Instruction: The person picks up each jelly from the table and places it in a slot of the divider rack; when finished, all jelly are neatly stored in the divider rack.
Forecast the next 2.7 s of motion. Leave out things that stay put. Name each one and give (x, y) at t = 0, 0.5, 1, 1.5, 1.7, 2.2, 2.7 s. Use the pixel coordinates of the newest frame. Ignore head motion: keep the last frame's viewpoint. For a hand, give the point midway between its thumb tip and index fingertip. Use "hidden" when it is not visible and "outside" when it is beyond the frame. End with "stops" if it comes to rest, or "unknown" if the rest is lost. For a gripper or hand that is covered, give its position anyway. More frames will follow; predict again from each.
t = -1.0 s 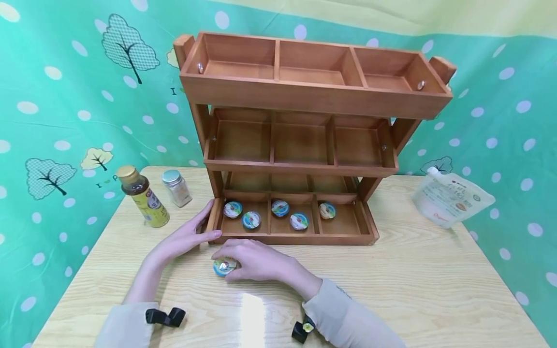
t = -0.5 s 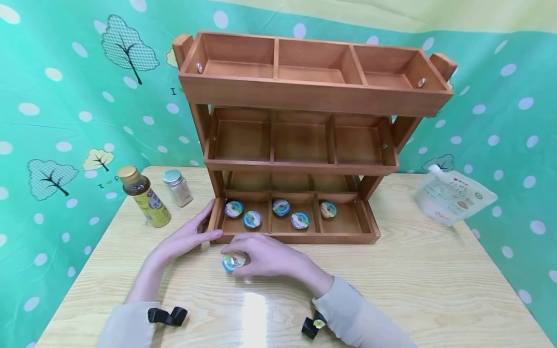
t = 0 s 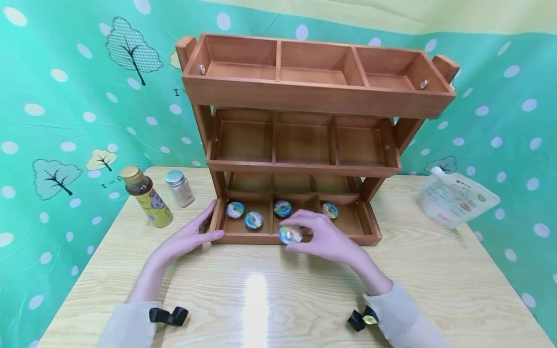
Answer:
small jelly cup with blue lid: (291, 234) (330, 218) (345, 217) (347, 220) stops
right hand: (279, 240) (321, 221) (337, 219) stops

